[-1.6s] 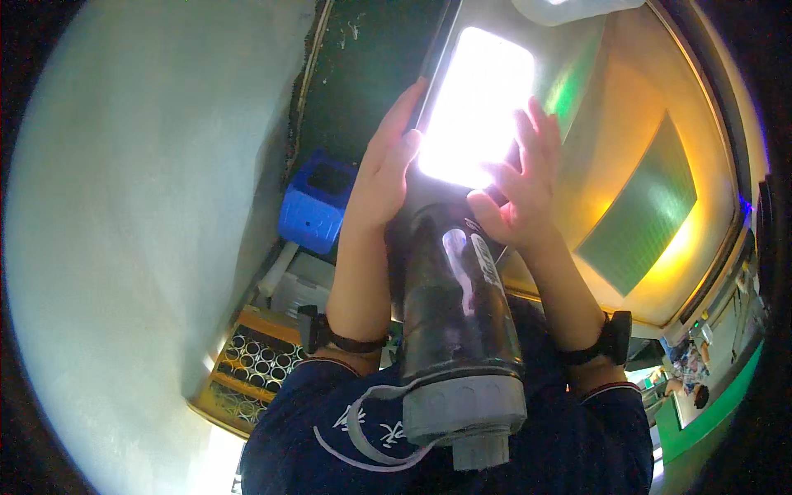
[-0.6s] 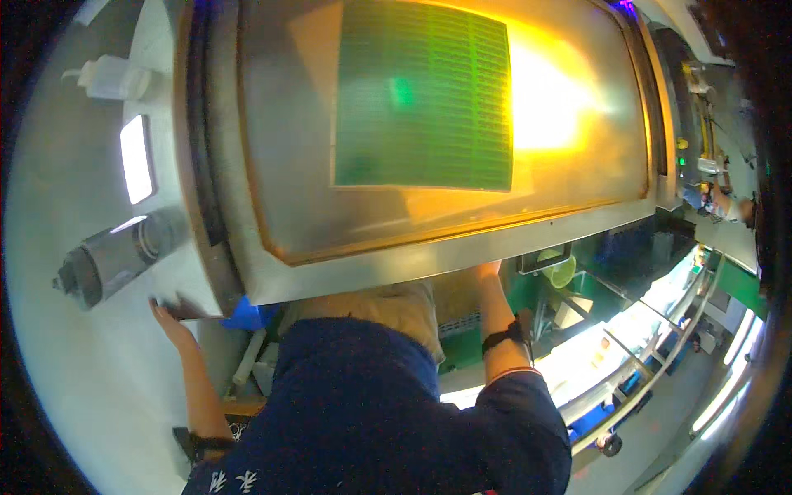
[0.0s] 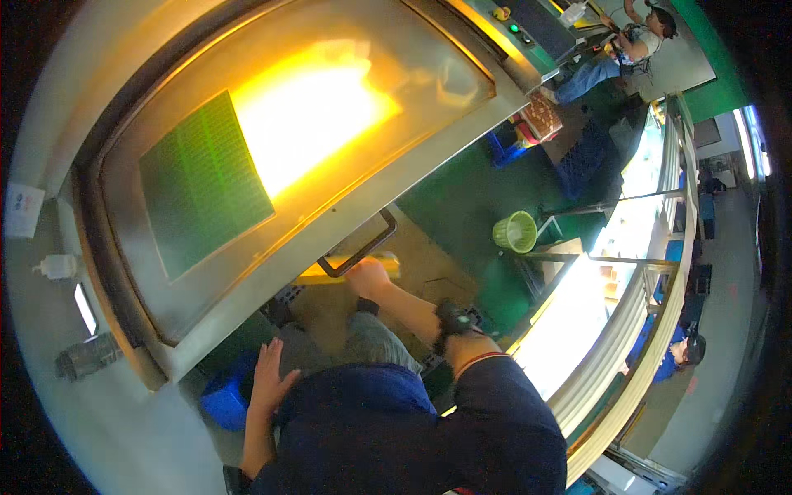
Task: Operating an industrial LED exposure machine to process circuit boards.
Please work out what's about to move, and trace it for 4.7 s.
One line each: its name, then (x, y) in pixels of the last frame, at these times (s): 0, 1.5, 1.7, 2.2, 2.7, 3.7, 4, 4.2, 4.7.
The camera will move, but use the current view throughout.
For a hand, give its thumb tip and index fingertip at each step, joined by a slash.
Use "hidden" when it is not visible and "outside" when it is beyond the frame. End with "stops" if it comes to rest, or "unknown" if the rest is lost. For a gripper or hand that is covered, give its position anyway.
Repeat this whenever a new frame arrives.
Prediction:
yellow squeegee: (349, 269) (243, 261) (233, 191) (209, 95) (294, 239) (317, 213) (210, 237) (178, 154) (207, 95)
left hand: (297, 372)/(280, 341) (203, 296)/(208, 260) (207, 233)/(211, 203) (178, 136)/(185, 116) (244, 298)/(247, 257) (267, 288)/(265, 248) (177, 272)/(179, 239) (148, 194)/(153, 166) (183, 139)/(191, 113)
right hand: (353, 278)/(354, 273) (289, 221)/(270, 212) (299, 169)/(276, 162) (261, 78)/(244, 75) (341, 210)/(321, 187) (390, 173)/(362, 152) (256, 215)/(236, 205) (216, 139)/(204, 129) (279, 82)/(254, 77)

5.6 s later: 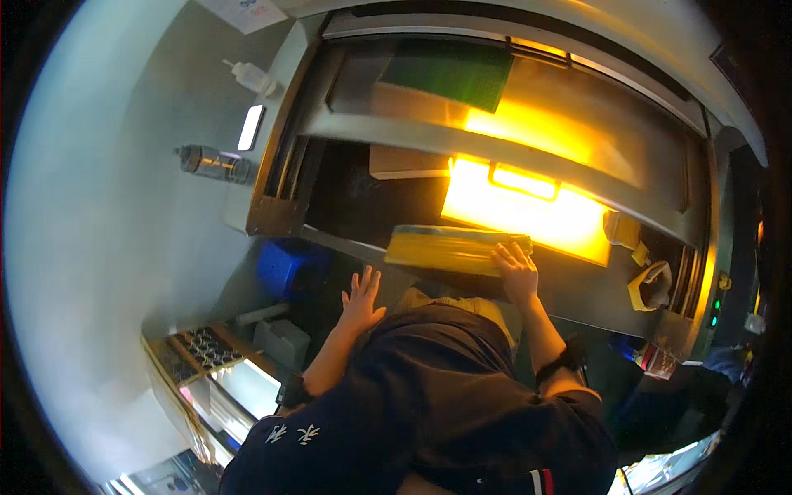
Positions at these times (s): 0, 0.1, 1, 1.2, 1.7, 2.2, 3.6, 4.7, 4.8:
green circuit board: hidden hidden (211, 139) (211, 139) (211, 139) (406, 172) outside hidden hidden
dark circuit board panel: hidden hidden hidden hidden hidden hidden outside (407, 215) (385, 162)
hinged exposure frame lid with clear film: (514, 111) (514, 111) (481, 111) (488, 134) (370, 152) (454, 99) (395, 1) stops
left hand: (383, 311)/(378, 273) (371, 316)/(361, 279) (241, 241)/(271, 226) (281, 248)/(309, 242) (224, 238)/(256, 195) (208, 175)/(233, 128) (382, 292)/(400, 271) (356, 237)/(371, 212) (373, 228)/(387, 201)
right hand: (504, 267)/(494, 250) (503, 264)/(495, 247) (506, 248)/(527, 250) (500, 287)/(519, 290) (482, 333)/(511, 337) (448, 192)/(474, 177) (309, 472)/(310, 477) (408, 293)/(420, 274) (403, 277)/(423, 250)

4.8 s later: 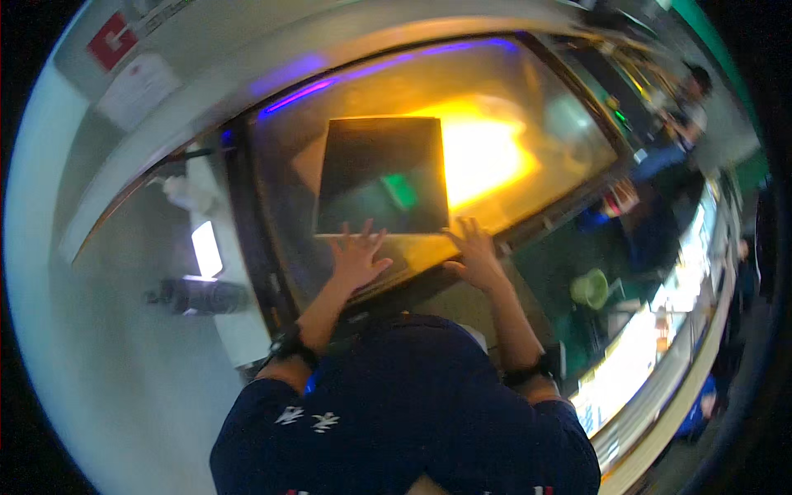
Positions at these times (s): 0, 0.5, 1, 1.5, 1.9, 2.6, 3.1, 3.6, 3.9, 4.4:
dark circuit board panel: (382, 177) (344, 159) (329, 162) stops
hinged exposure frame lid with clear film: (309, 56) (349, 45) (461, 102) (427, 160) (410, 158) (387, 154) stops
left hand: (387, 259)/(381, 230) (376, 224)/(358, 203) (388, 233)/(364, 209) (401, 317)/(411, 308) (246, 361)/(254, 359) (253, 355)/(252, 354) (244, 351)/(242, 345) stops
right hand: (448, 263)/(447, 228) (582, 36)/(603, 9) (565, 160)/(580, 143) (502, 269)/(508, 261) (520, 272)/(526, 259) (215, 279)/(211, 267) (217, 277)/(222, 267) (218, 275)/(227, 268) (218, 269)/(222, 261) (215, 265)/(222, 250)

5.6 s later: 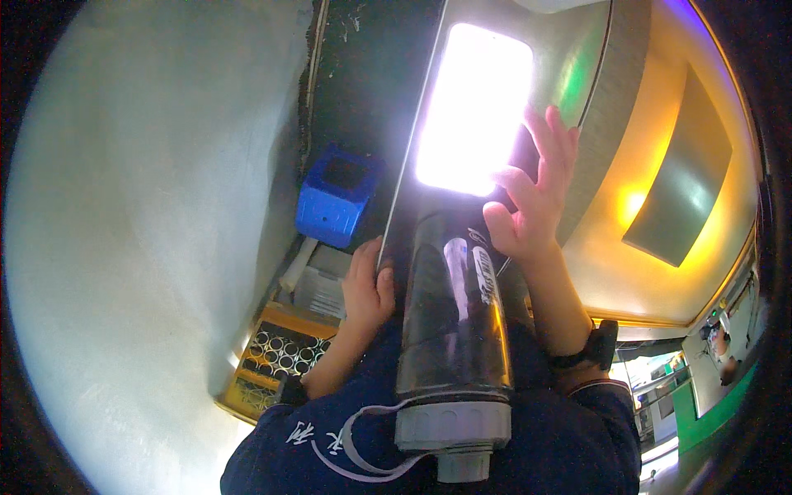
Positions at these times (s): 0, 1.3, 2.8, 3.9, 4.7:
yellow squeegee: hidden hidden hidden (591, 318) (695, 120)
left hand: (386, 266)/(378, 239) (389, 267)/(380, 240) (360, 231)/(342, 224) (568, 333)/(585, 322) (641, 79)/(661, 60)
right hand: (477, 205)/(485, 166) (501, 178)/(518, 137) (544, 367)/(533, 360) (603, 320)/(604, 313) (710, 163)/(712, 136)

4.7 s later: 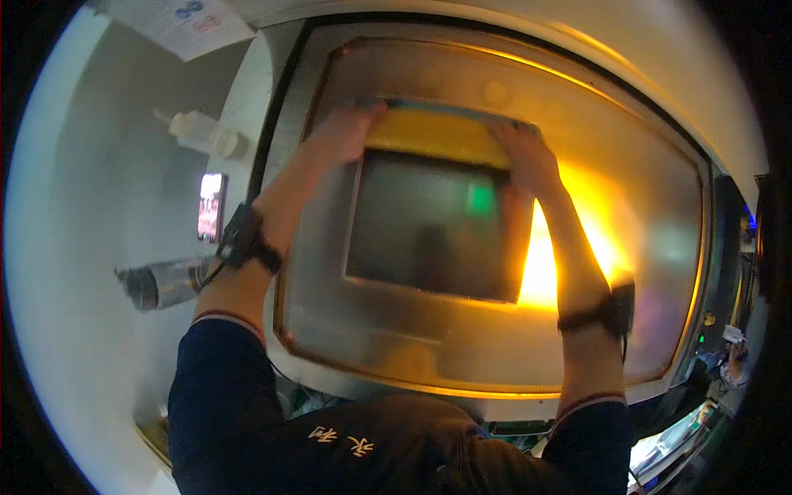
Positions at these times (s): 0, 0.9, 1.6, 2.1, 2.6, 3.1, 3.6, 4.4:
yellow squeegee: (443, 134) (505, 78) (494, 322) (532, 325) (466, 360) (442, 95) (496, 289) (472, 341)
left hand: (355, 143)/(375, 115) (433, 75)/(455, 59) (418, 374)/(437, 338) (472, 381)/(494, 341) (378, 376)/(404, 346) (391, 135)/(389, 115) (426, 288)/(442, 255) (406, 381)/(403, 350)
right hand: (507, 160)/(485, 131) (565, 102)/(544, 76) (623, 322)/(631, 307) (682, 329)/(697, 331) (562, 370)/(577, 348) (547, 380)/(568, 360) (565, 371)/(600, 348) (535, 344)/(525, 327)

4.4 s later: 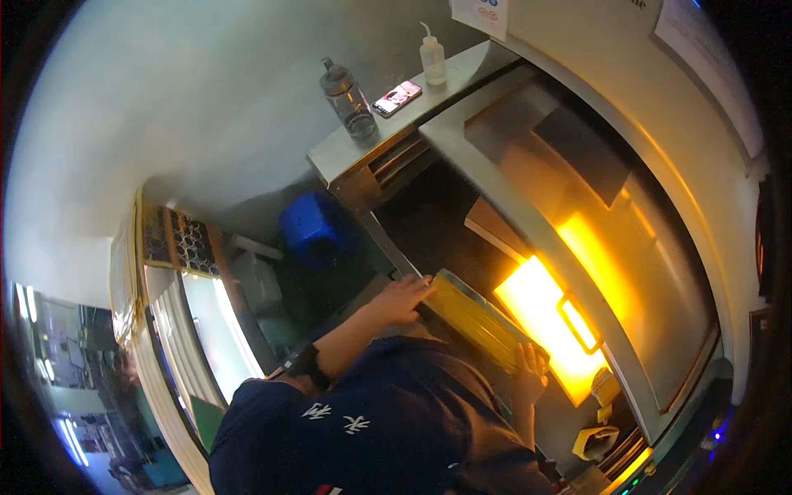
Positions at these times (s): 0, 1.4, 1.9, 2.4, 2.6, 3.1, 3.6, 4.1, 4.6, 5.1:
green circuit board: hidden (536, 228) (536, 228) (503, 260) (528, 276) (535, 278) (444, 394) (242, 433) (236, 439) (236, 439)
hinged exposure frame lid with clear film: hidden (579, 286) (552, 240) (527, 183) (533, 171) (540, 130) (623, 342) stops
left hand: (413, 313)/(434, 286) (346, 266)/(366, 252) (353, 213)/(391, 176) (332, 82)/(394, 78) (328, 55)/(393, 57) (348, 40)/(415, 50) (400, 99)/(422, 55) (430, 291)/(460, 281) (353, 384)/(378, 397) (339, 485)/outside
right hand: (517, 370)/(521, 348) (480, 388)/(491, 398) (527, 420)/(564, 439) (498, 329)/(525, 323) (532, 336)/(551, 345) (530, 349)/(532, 359) (386, 427)/(391, 424) (266, 398)/(273, 397) (269, 396)/(272, 384) (267, 417)/(270, 407)

